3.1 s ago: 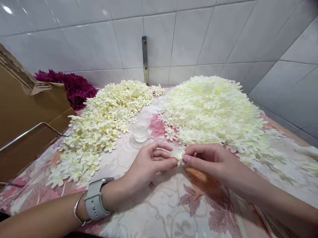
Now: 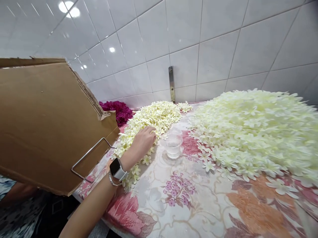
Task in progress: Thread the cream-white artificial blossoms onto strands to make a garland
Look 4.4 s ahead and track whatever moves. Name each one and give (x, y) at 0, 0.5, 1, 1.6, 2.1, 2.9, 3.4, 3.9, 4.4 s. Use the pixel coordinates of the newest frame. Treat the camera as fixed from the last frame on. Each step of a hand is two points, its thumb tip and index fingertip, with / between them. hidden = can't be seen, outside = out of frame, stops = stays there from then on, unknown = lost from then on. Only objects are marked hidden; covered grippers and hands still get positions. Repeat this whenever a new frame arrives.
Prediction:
cream-white artificial blossom: hidden (152, 124) (215, 193) (207, 178) (218, 178) (219, 181) (221, 182) (220, 182) (230, 177)
left hand: (154, 136)/(156, 141) (152, 128)/(154, 131) (210, 187)/(211, 195) (201, 174)/(205, 179) (209, 167)/(219, 181) (212, 172)/(213, 182) (226, 183)/(224, 189) (225, 188)/(224, 187) (216, 175)/(215, 173)

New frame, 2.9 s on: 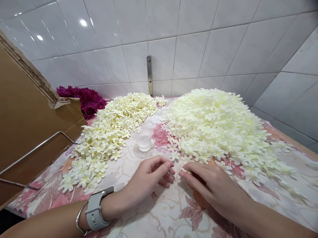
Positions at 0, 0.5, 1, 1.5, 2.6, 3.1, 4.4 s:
cream-white artificial blossom: (180, 170) (180, 171) (179, 171) (188, 165) (180, 169) (176, 168) (176, 171)
left hand: (174, 162)/(175, 172) (183, 171)/(182, 176) (182, 176)/(182, 175) (177, 165)/(177, 163) (183, 172)/(186, 180) (182, 173)/(178, 166) (179, 174)/(176, 166)
right hand: (184, 171)/(187, 183) (183, 175)/(174, 167) (186, 173)/(174, 170) (186, 163)/(194, 174) (184, 170)/(178, 175) (181, 170)/(176, 176) (183, 170)/(179, 173)

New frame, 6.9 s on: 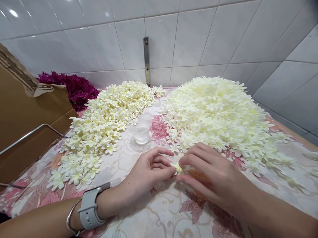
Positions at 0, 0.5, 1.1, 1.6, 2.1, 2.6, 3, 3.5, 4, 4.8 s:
cream-white artificial blossom: (178, 169) (177, 166) (180, 163) (177, 165) (178, 160) (180, 162) (177, 161) (176, 159) (177, 159) (180, 164)
left hand: (182, 170)/(175, 157) (179, 168)/(177, 159) (177, 168)/(179, 168) (178, 165)/(180, 168) (175, 161)/(174, 169) (180, 167)/(181, 168) (176, 162)/(176, 165) (175, 161)/(174, 164) (175, 162)/(175, 164) (180, 166)/(178, 170)
right hand: (183, 166)/(183, 167) (180, 165)/(177, 166) (181, 166)/(177, 166) (179, 167)/(177, 169) (182, 159)/(183, 168) (181, 162)/(185, 171) (181, 161)/(180, 168) (189, 154)/(191, 162) (197, 157)/(193, 163) (183, 164)/(187, 173)

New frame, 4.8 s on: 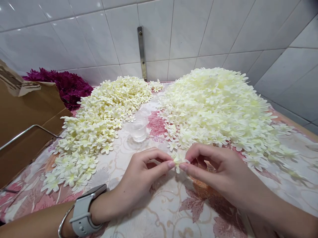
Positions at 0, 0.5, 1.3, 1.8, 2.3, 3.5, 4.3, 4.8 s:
left hand: (178, 164)/(177, 169) (174, 160)/(174, 165) (178, 168)/(178, 170) (180, 169)/(178, 170) (174, 162)/(171, 162) unknown
right hand: (182, 162)/(186, 171) (183, 164)/(183, 163) (182, 168)/(181, 170) (181, 166)/(184, 173) (189, 151)/(193, 151) (212, 131)/(206, 129) (216, 129)/(209, 128) (203, 133)/(198, 135)

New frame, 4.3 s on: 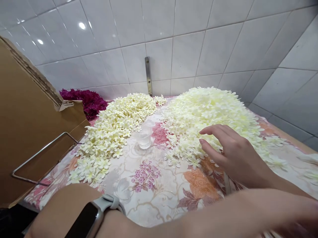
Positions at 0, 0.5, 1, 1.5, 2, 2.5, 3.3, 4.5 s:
cream-white artificial blossom: hidden hidden (120, 123) (167, 154) (183, 167) (183, 173) hidden hidden
right hand: (206, 138)/(201, 137) (196, 141)/(193, 143) (131, 125)/(131, 127) (167, 155)/(176, 171) (179, 172)/(195, 185) (183, 176)/(198, 186) (200, 139)/(195, 136) (142, 137)/(141, 143)

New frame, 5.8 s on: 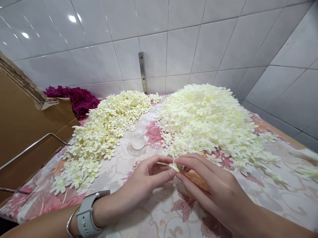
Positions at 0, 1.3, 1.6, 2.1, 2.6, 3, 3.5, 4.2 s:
cream-white artificial blossom: (174, 167) (184, 163) (174, 163) (180, 165) (176, 167) (171, 167) (171, 167) (167, 171)
left hand: (180, 174)/(175, 167) (168, 172)/(173, 170) (169, 172)/(173, 170) (170, 171)/(174, 172) (174, 165)/(175, 167) (173, 168)/(166, 159) (177, 177)/(168, 163) (168, 172)/(165, 166)
right hand: (184, 173)/(173, 167) (185, 163)/(181, 166) (186, 164)/(175, 164) (183, 165)/(180, 170) (177, 171)/(178, 176) (179, 169)/(165, 156) (175, 169)/(174, 176) (170, 161)/(161, 154)

